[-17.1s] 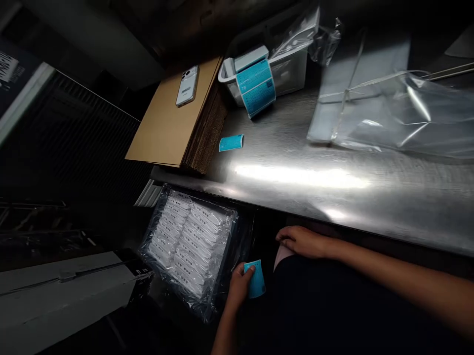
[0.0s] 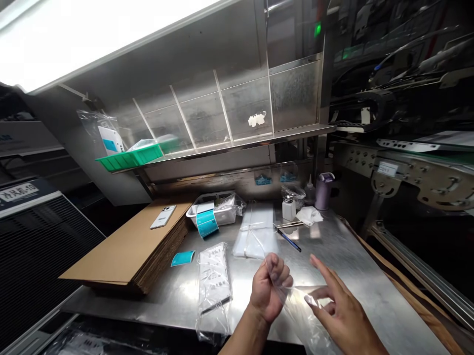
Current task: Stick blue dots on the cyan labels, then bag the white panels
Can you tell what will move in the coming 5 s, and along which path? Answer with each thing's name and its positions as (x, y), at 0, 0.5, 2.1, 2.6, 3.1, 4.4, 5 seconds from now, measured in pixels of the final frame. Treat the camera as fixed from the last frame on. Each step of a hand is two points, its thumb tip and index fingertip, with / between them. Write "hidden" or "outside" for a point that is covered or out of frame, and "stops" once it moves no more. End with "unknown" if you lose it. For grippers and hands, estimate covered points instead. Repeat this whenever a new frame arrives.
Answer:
clear plastic bag: (305, 318) (302, 293) hidden hidden (375, 313) (337, 327) (319, 351)
white panel with port holes: hidden hidden hidden hidden hidden (351, 268) (339, 274)
left hand: (275, 259)/(275, 265) (251, 247)/(247, 260) unknown
right hand: (313, 293)/(311, 263) (379, 277)/(372, 273) outside unknown

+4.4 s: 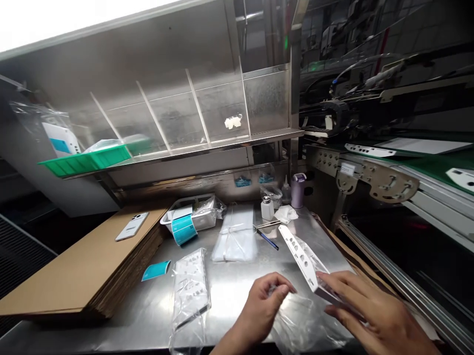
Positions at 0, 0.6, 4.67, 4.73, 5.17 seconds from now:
clear plastic bag: (304, 323) (287, 352) (315, 273) (312, 270) (312, 285)
white panel with port holes: (311, 266) (302, 273) (310, 260) (308, 258) (307, 269)
left hand: (286, 284)/(291, 288) (286, 311)/(290, 317) unknown
right hand: (339, 308)/(322, 278) (308, 325)/(291, 292) (334, 288)/(320, 280) (330, 287)/(315, 276) (323, 311)/(317, 299)

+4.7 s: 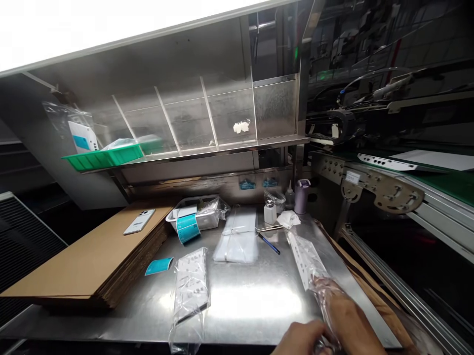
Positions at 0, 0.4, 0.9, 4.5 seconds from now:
clear plastic bag: (313, 274) (311, 288) (310, 286) (322, 263)
left hand: outside/(336, 349) (288, 288)/(302, 283) (288, 290)/(296, 289) (280, 244)/(285, 257)
right hand: (329, 293)/(315, 281) (321, 313)/(316, 302) (314, 311)/(319, 329) unknown

